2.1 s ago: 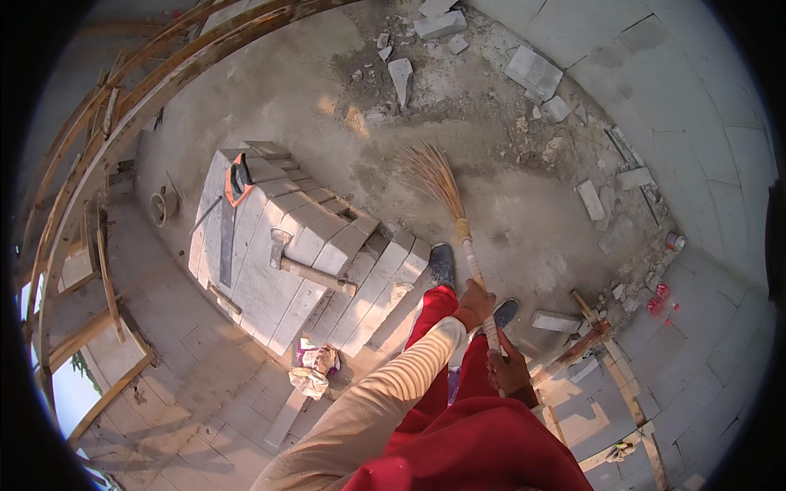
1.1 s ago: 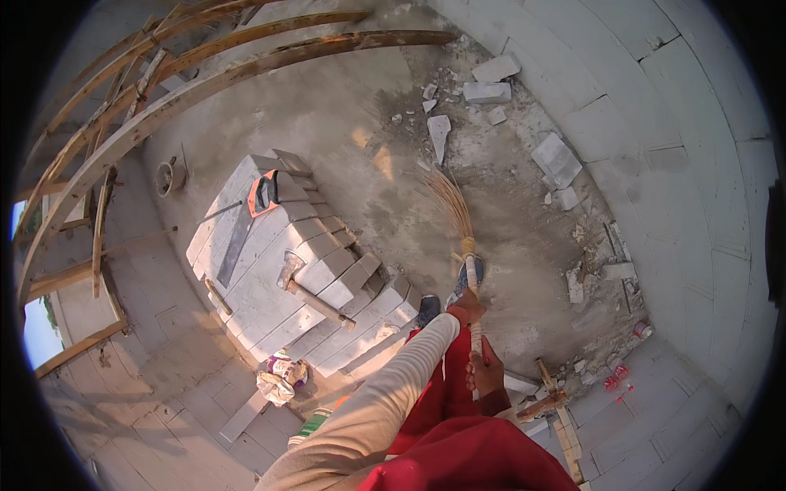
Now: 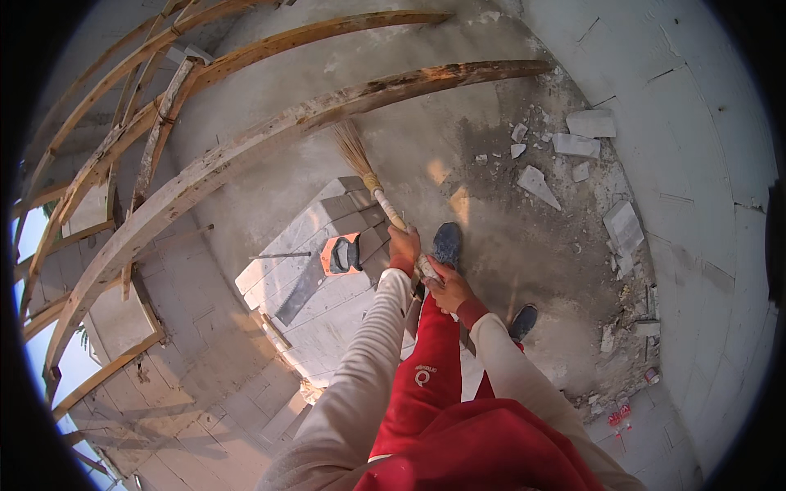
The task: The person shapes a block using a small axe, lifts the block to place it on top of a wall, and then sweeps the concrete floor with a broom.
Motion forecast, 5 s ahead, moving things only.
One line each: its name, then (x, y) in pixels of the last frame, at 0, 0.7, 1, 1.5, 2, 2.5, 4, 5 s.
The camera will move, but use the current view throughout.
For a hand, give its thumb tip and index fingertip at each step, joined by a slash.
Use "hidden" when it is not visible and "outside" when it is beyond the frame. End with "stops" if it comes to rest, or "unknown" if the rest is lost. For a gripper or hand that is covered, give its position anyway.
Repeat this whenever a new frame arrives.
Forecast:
straw stick broom: (375, 189) (345, 160) (482, 216) (434, 203) (538, 293) (465, 233) (486, 382) (539, 271)
left hand: (418, 230)/(404, 234) (387, 211)/(372, 211) (489, 290)/(473, 274) (480, 295)/(458, 283) (520, 368)/(510, 348) (478, 321)/(464, 305) (569, 177)/(565, 165) (497, 272)/(484, 257)
right hand: (430, 286)/(433, 262) (400, 265)/(402, 236) (454, 331)/(468, 308) (460, 339)/(465, 303) (498, 402)/(513, 386) (469, 376)/(482, 351) (421, 429)/(418, 429) (462, 425)/(489, 396)

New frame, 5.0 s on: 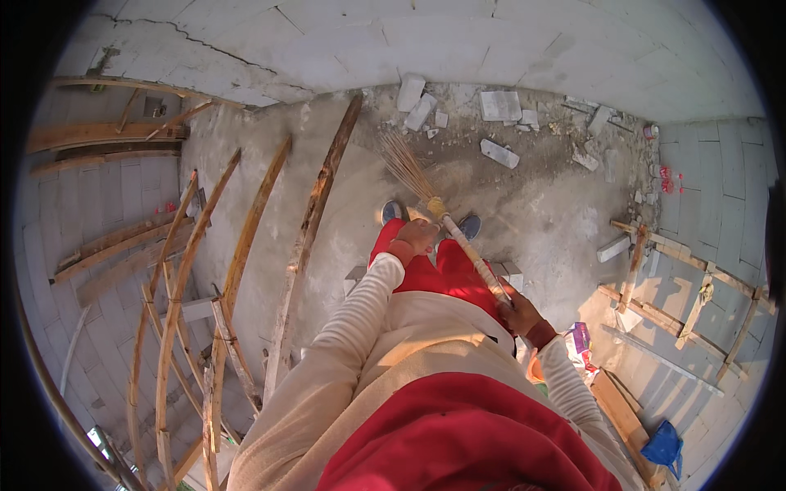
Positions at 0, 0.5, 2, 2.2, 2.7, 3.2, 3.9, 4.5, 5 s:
straw stick broom: (437, 209) (501, 213) (543, 219) (463, 240) (499, 214) (473, 191) (446, 183) (437, 207) (486, 201)
left hand: (434, 228)/(427, 229) (498, 269)/(487, 254) (547, 283)/(532, 270) (493, 304)/(478, 296) (522, 284)/(507, 275) (479, 248)/(466, 235) (468, 244)/(455, 237) (467, 264)/(453, 255) (497, 277)/(486, 264)
right hand: (497, 306)/(497, 279) (483, 284)/(494, 274) (540, 301)/(549, 285) (503, 323)/(504, 301) (522, 312)/(527, 287) (466, 258)/(476, 246) (462, 251)/(469, 238) (471, 280)/(473, 267) (497, 299)/(507, 278)

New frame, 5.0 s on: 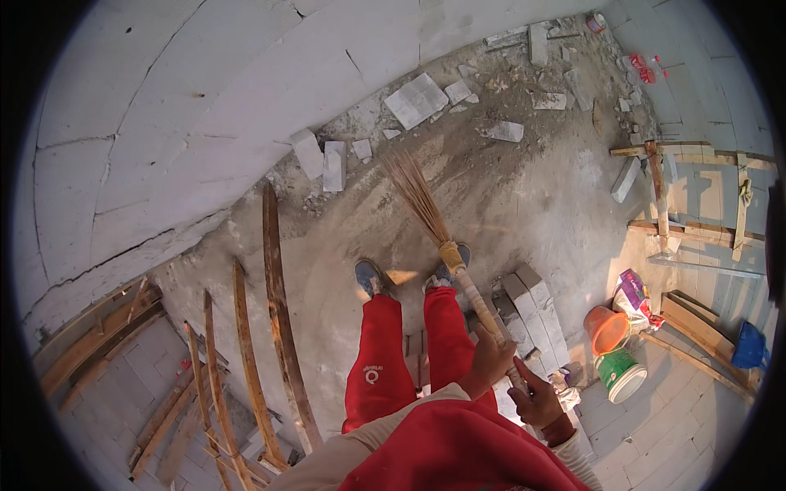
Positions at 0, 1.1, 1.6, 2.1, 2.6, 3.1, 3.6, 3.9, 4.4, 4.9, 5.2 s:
straw stick broom: (452, 257) (380, 232) (499, 245) (472, 315) (445, 318) (439, 315) (439, 341) (432, 334) (425, 330) (426, 348) (424, 345)
thick white block chunk: (307, 152) (307, 152) (307, 152) (307, 152) (309, 183) (566, 53) (576, 74) (581, 84) stops
narrow white block slab: (334, 166) (334, 166) (334, 166) (334, 166) (334, 166) (334, 166) (334, 166) (372, 163) (427, 104) hidden hidden
large square white block piece: (416, 101) (416, 101) (416, 101) (416, 101) (416, 101) (416, 101) (416, 101) (416, 101) (416, 101) (403, 99) (420, 119)
left hand: (509, 337)/(489, 326) (439, 287)/(420, 280) (453, 287)/(447, 277) (315, 172)/(283, 170) (310, 172)/(289, 187) (455, 119)/(423, 98) (365, 163)/(356, 134) (378, 168)/(362, 162) (443, 109)/(407, 92) (401, 111)/(385, 78) (416, 130)/(406, 103)
right hand: (513, 388)/(517, 354) (440, 329)/(440, 304) (526, 392)/(537, 368) (483, 406)/(493, 413) (449, 416)/(455, 424) (436, 411)/(440, 419) (429, 426)/(432, 436) (427, 422)/(429, 432) (419, 417)/(422, 428) (413, 427)/(422, 436) (414, 426)/(423, 436)

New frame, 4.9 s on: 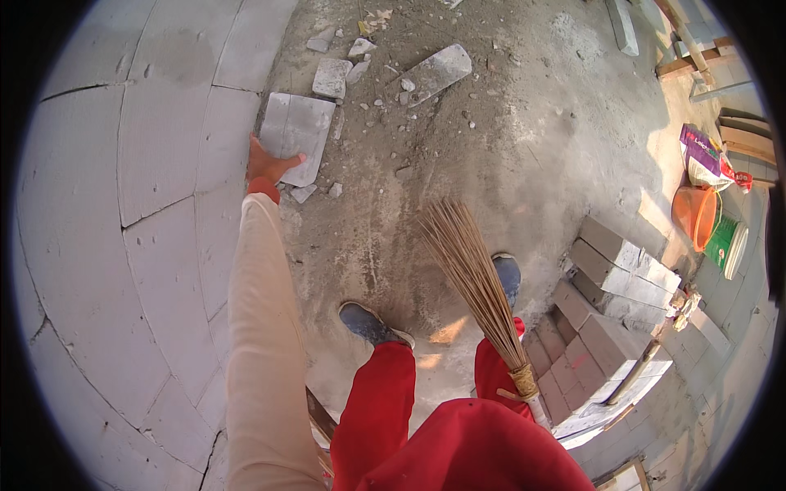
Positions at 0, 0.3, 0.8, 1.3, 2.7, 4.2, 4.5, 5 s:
straw stick broom: (523, 379) (519, 381) (511, 366) (457, 365) (380, 356) (397, 391) (355, 314) (350, 287)
large square white block piece: (296, 137) (331, 147) (396, 77) outside stops
left hand: (304, 157)/(255, 136) (335, 171)/(292, 150) (399, 49)/(379, 58) (416, 390)/(402, 388) (470, 402)/(448, 396) (443, 363)/(455, 358) (438, 321)/(429, 319) (439, 312)/(421, 310)
right hand: (542, 474)/(554, 474) (542, 475)/(555, 476) (549, 472)/(557, 464) (579, 436)/(586, 417) (486, 454)/(489, 442) (488, 393)/(466, 374) (478, 391)/(465, 366) (479, 385)/(478, 356)

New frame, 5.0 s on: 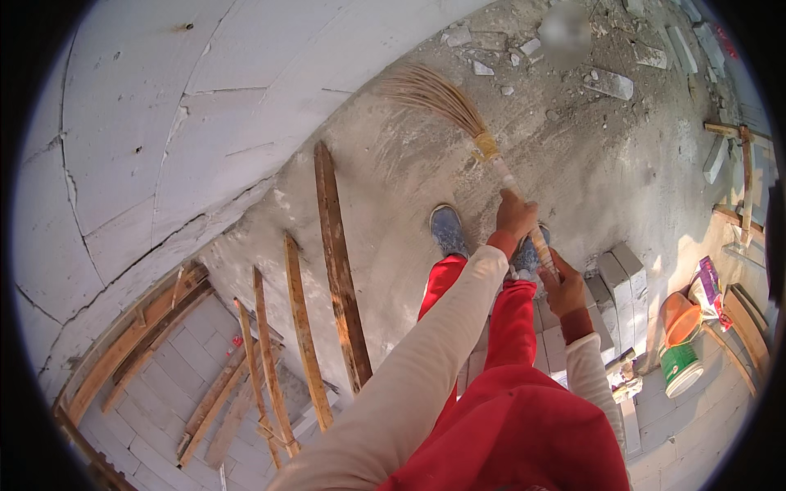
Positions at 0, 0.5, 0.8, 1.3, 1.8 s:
straw stick broom: (488, 146) (494, 239) (529, 173) (539, 223) (641, 111)
left hand: (532, 210)/(514, 203) (548, 303)/(528, 296) (561, 232)/(543, 223) (577, 296)/(556, 287) (636, 176)/(619, 156)
right hand: (542, 276)/(549, 253) (562, 374)/(571, 346) (571, 294)/(574, 278) (580, 370)/(588, 347) (629, 240)/(631, 225)

